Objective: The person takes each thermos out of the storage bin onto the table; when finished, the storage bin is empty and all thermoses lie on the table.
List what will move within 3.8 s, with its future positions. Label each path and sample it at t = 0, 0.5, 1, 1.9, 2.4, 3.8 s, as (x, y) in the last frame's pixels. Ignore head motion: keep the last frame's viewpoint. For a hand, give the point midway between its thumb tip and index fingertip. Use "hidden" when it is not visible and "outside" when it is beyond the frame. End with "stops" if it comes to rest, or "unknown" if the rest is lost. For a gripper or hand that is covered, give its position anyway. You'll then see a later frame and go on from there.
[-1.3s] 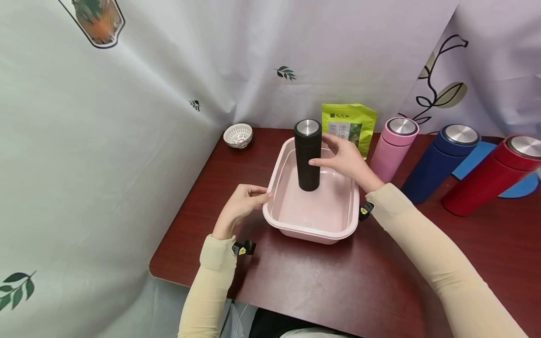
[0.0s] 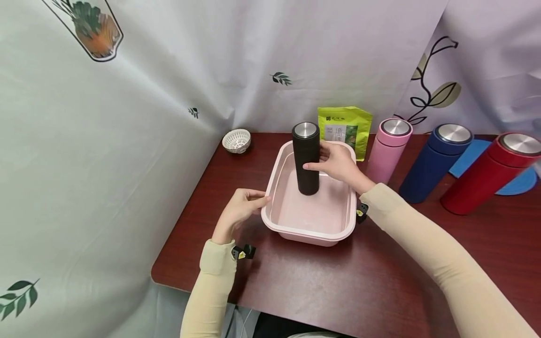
black thermos with silver lid: (307, 161) (311, 151) (316, 148) (357, 151) (392, 150) (443, 179)
right hand: (305, 155) (308, 148) (313, 148) (357, 154) (393, 156) (448, 179)

